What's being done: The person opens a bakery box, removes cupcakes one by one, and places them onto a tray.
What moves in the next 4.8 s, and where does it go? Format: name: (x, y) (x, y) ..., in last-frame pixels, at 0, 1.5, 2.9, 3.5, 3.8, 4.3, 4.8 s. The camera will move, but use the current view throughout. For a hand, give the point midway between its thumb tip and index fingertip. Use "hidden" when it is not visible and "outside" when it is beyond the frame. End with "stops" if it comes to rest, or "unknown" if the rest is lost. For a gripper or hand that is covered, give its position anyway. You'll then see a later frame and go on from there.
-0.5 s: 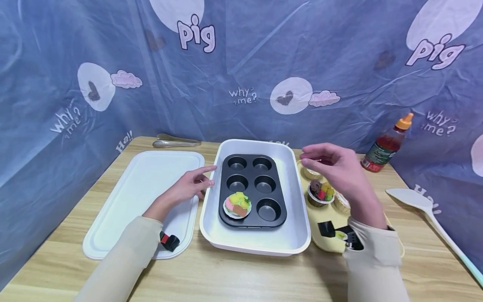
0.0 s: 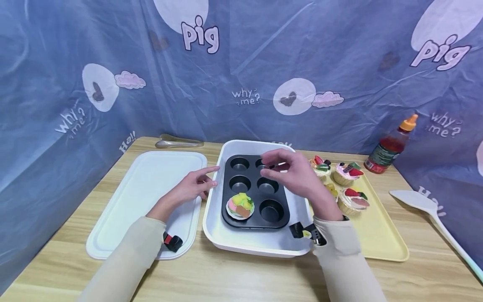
right hand: (267, 166) (234, 202) (235, 210) stops

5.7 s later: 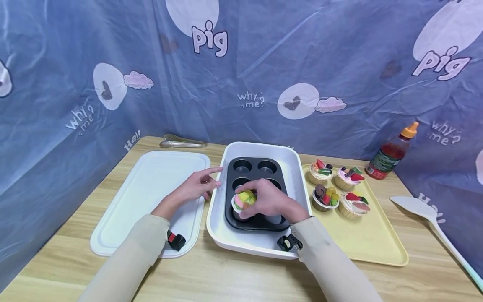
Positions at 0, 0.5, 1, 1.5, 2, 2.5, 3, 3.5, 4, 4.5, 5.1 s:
cupcake with yellow and pink toppings: (244, 202) (247, 198) (252, 195) (276, 184) (307, 187) (331, 194) (338, 205) (336, 219) (335, 224) stops
right hand: (241, 207) (243, 202) (248, 199) (274, 185) (303, 187) (329, 192) (336, 204) (333, 220) (334, 228) stops

